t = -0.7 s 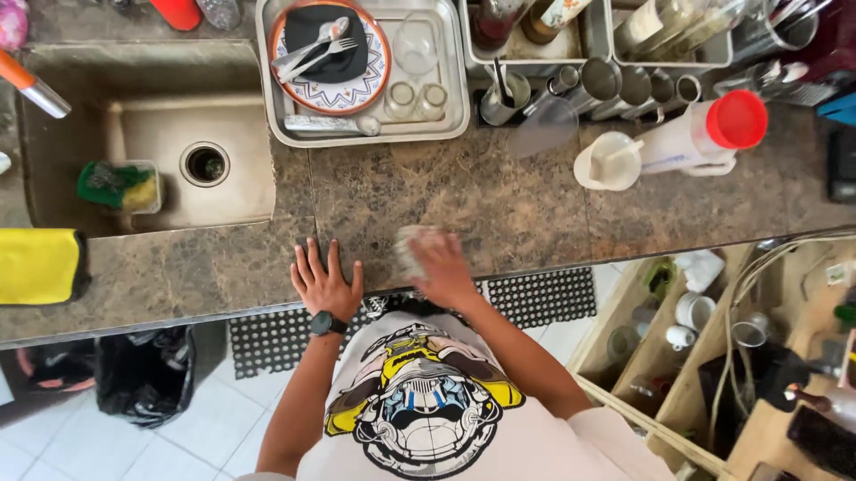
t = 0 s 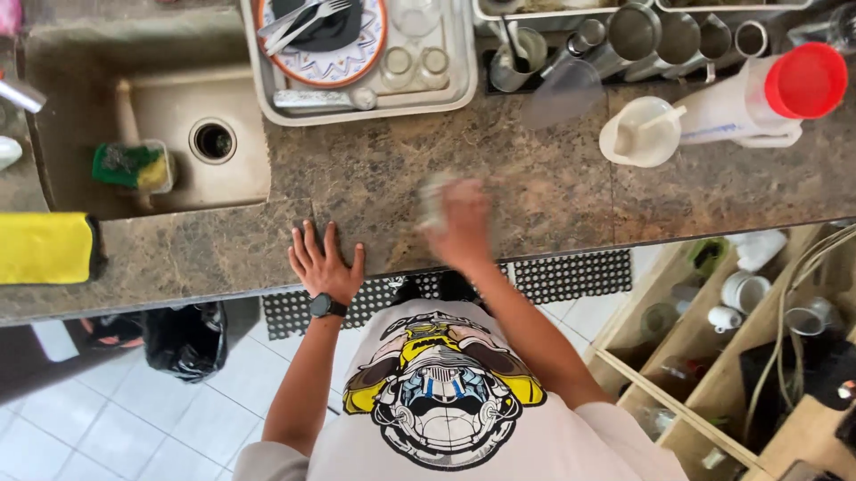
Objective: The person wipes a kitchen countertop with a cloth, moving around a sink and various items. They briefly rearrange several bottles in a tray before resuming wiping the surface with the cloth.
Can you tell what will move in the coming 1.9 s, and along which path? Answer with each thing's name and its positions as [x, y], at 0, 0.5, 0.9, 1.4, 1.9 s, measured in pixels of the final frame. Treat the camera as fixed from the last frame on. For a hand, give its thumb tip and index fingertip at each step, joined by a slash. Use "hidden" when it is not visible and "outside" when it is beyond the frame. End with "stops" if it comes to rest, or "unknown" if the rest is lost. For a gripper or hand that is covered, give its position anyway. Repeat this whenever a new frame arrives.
checkered dish cloth: [443, 203] [581, 190] [581, 209] stops
clear plastic cup: [564, 92] [564, 92] [550, 90] [410, 146] [296, 137]
white plastic measuring cup with stirrer: [642, 132] [642, 132] [642, 132] [613, 129] [390, 141]
left hand: [361, 244]/[332, 223] [487, 175]/[465, 135] [559, 118]/[527, 75] [438, 165]/[397, 138] [336, 148]/[283, 132]
right hand: [428, 224]/[447, 185] [539, 207]/[573, 177] [590, 178]/[670, 154] [576, 153]/[624, 131] [390, 172]/[412, 118]

